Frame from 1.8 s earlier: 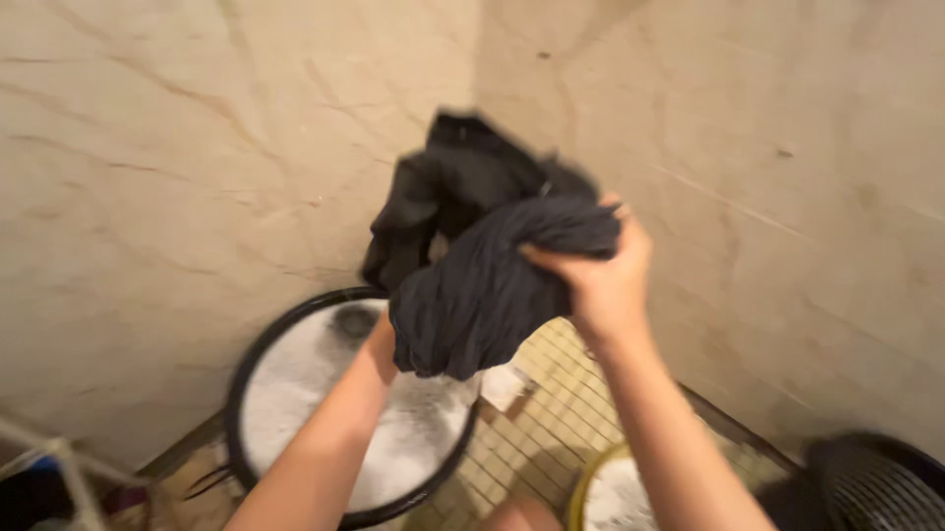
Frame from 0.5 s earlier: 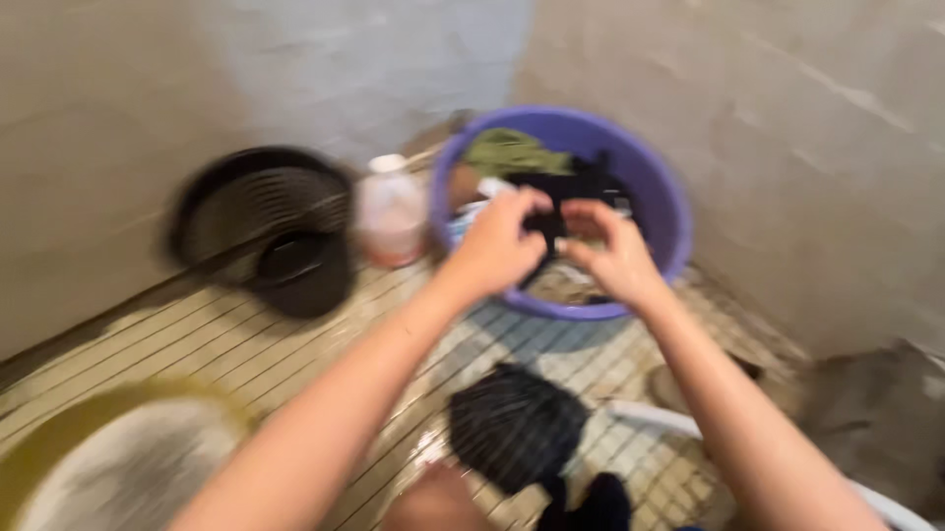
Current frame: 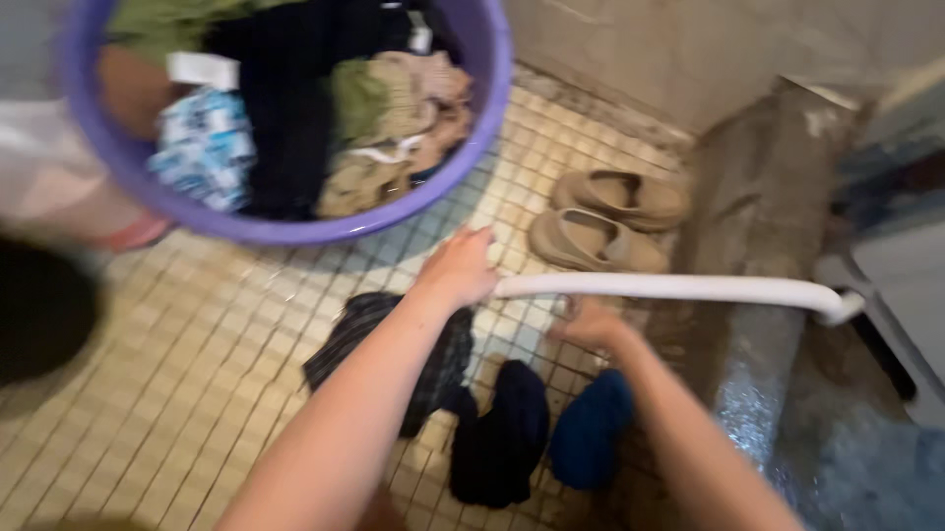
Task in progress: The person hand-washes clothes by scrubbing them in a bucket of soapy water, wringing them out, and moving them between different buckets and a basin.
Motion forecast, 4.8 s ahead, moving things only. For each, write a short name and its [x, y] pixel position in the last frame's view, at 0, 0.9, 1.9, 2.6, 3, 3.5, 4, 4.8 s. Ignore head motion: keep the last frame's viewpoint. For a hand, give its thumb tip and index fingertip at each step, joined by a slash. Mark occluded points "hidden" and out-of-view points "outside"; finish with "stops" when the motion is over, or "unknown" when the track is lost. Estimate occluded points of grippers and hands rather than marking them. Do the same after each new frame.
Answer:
dark plaid garment: [387, 358] [383, 355] [373, 265] hidden hidden hidden hidden hidden
black garment: [499, 438] [500, 428] [444, 312] hidden hidden hidden hidden hidden
blue garment: [591, 431] [589, 364] [484, 242] hidden hidden outside stops
left hand: [490, 275]/[491, 236] [441, 305]/[440, 283] [248, 251]/[279, 211] unknown
right hand: [545, 337]/[563, 303] [529, 362]/[547, 347] [448, 326]/[474, 299] unknown

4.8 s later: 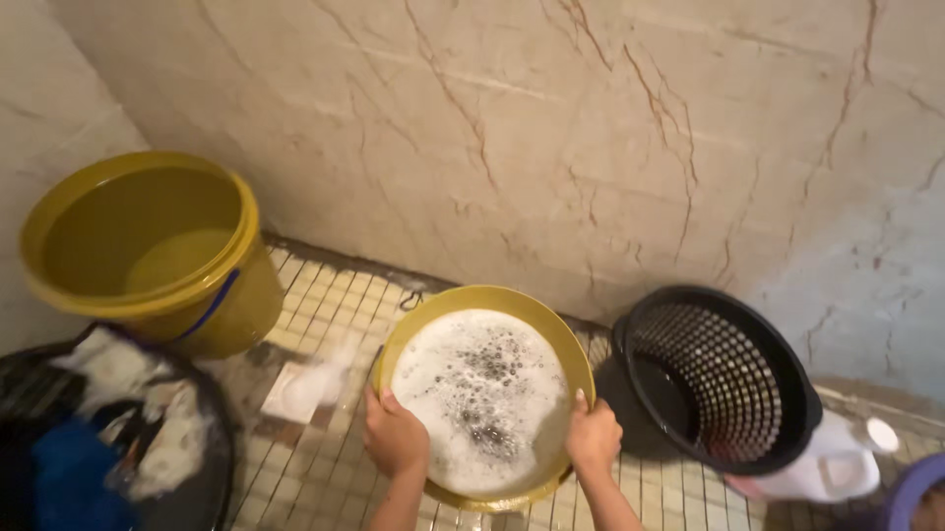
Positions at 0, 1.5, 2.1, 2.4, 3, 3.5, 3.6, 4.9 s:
yellow bucket of soapy water: [481, 398] [381, 284] hidden hidden hidden hidden hidden hidden
black and orange floral garment: [125, 431] [159, 398] [122, 393] [99, 390] [37, 383] [87, 422] [162, 477] [50, 465]
left hand: [388, 388]/[372, 381] [149, 477]/[109, 430] [185, 448]/[176, 426] [174, 436]/[168, 421] outside/[15, 380] [17, 451]/[16, 451] [164, 477]/[148, 478] outside
right hand: [582, 391]/[589, 407] [166, 427]/[138, 415] [199, 420]/[199, 408] [213, 436]/[219, 426] outside [90, 399]/[104, 381] [181, 443]/[191, 415] [109, 369]/[156, 369]

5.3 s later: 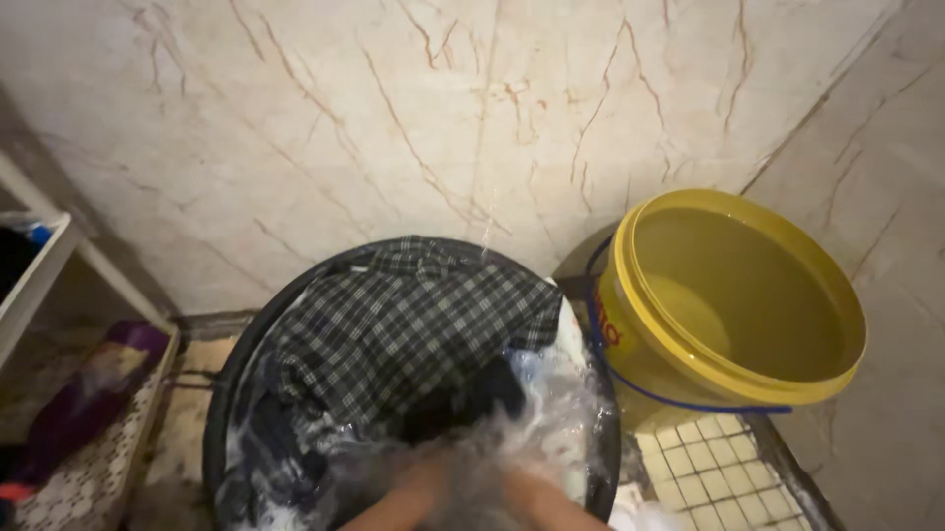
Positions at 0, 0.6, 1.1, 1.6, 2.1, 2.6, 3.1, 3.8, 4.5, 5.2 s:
black and orange floral garment: [465, 420] [463, 307] [449, 429] [482, 444] [546, 279] [490, 199] [634, 278] [531, 441] outside outside
left hand: [440, 505]/[431, 486] [453, 163]/[489, 173] [434, 434]/[413, 437] [485, 503]/[469, 481] [561, 402]/[459, 313] [419, 113]/[456, 99] [539, 292]/[599, 266] outside outside [872, 450]/[916, 392]
right hand: [509, 500]/[508, 470] [489, 477]/[476, 402] [530, 445]/[514, 396] [528, 502]/[519, 471] [668, 222]/[590, 170] [630, 241]/[519, 245] [710, 193]/[644, 176] [467, 384]/[480, 419] outside outside

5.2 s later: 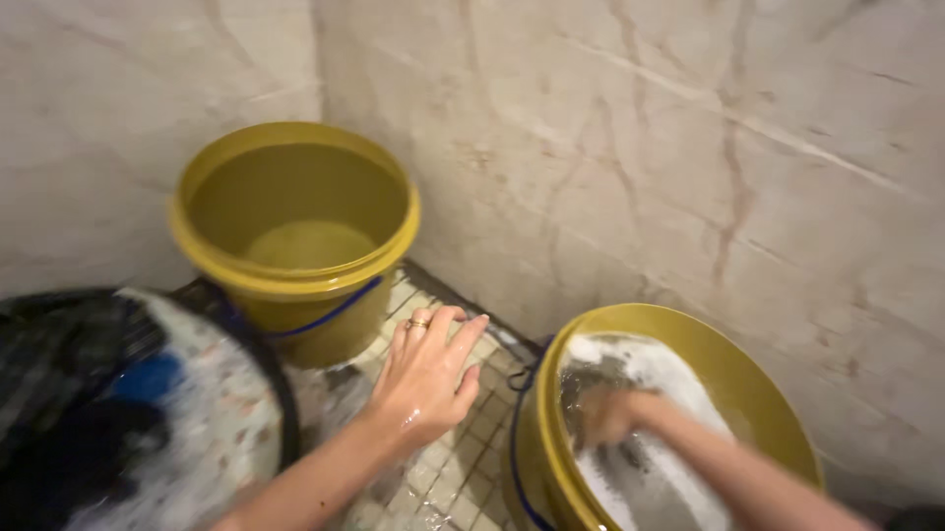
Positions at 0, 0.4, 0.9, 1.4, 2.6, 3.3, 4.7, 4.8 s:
black garment: [81, 457] [141, 491] [192, 520] outside [131, 498] [28, 472] [85, 521] outside
left hand: [472, 371]/[479, 319] [289, 400]/[296, 390] outside/[185, 530] outside/[120, 505] [167, 497]/[136, 478] [14, 398]/[58, 404] outside/[69, 450] outside/[179, 471]
right hand: [589, 437]/[583, 436] [385, 410]/[365, 389] [272, 526]/[254, 510] [137, 403]/[127, 404] outside/[227, 497] [110, 359]/[96, 360] [263, 461]/[247, 425] [293, 501]/[274, 443]

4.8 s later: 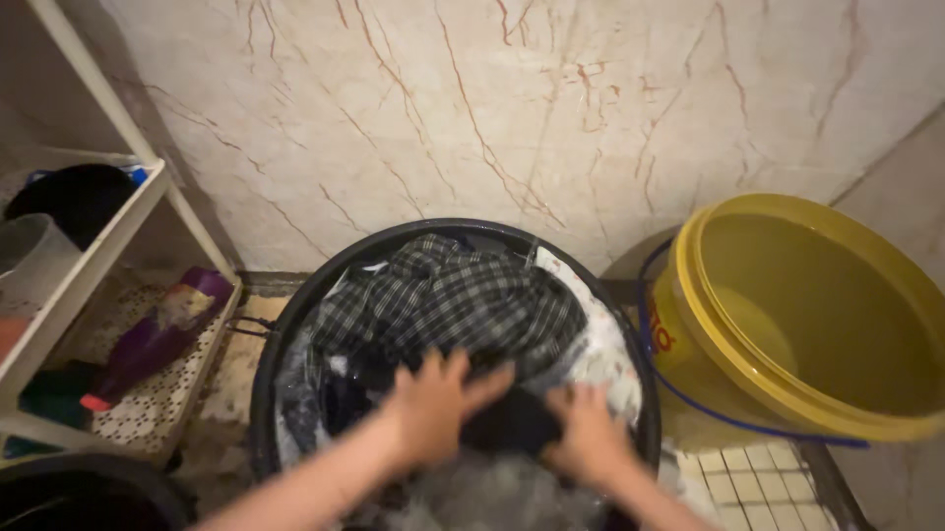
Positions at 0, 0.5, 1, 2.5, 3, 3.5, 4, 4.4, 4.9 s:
black garment: [509, 420] [468, 456] [552, 306] [536, 218] [569, 431] [839, 490] outside hidden hidden
left hand: [450, 441]/[509, 371] [472, 489]/[471, 415] [578, 427]/[456, 300] [462, 153]/[485, 139] [618, 504]/[639, 483] outside/[876, 475] outside outside [577, 399]/[580, 367]
right hand: [547, 453]/[550, 394] [513, 450]/[519, 432] [596, 260]/[596, 214] [671, 164]/[573, 164] [510, 342]/[507, 369] [869, 338]/[832, 370] outside outside [699, 462]/[682, 435]

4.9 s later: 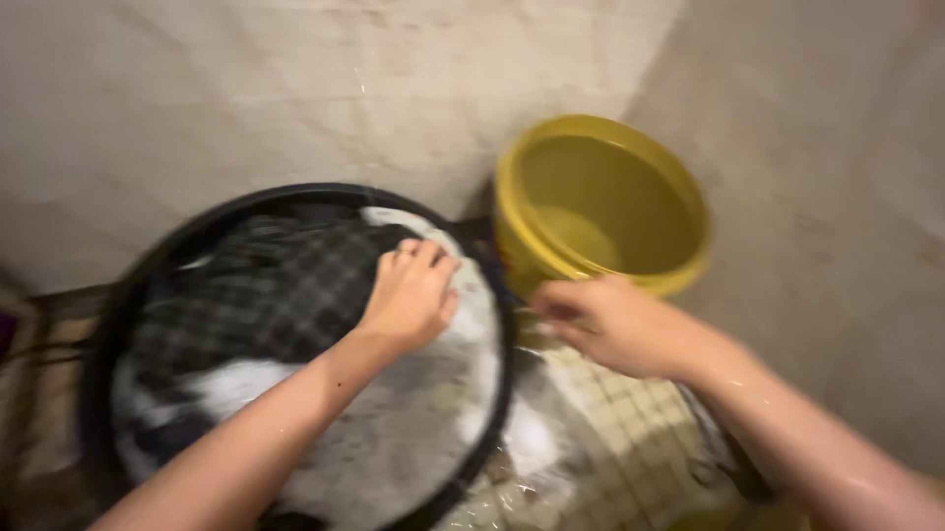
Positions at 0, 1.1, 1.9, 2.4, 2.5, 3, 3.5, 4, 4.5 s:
cream printed garment: [461, 302] [419, 142] [433, 344] [424, 332] [443, 291] [543, 123] [521, 118] [485, 149] [512, 219]
left hand: [459, 299]/[460, 270] [414, 319]/[405, 240] [418, 404]/[431, 348] [435, 354]/[418, 311] [450, 349]/[413, 259] [521, 182]/[460, 133] [476, 87]/[465, 66] [422, 104]/[457, 108] [534, 257]/[544, 228]
right hand: [553, 330]/[543, 312] [484, 16]/outside [436, 399]/[436, 346] [451, 333]/[440, 309] [475, 288]/[445, 244] [620, 43]/[574, 11] [641, 136]/[538, 111] [542, 84]/[516, 83] [481, 179]/[469, 189]

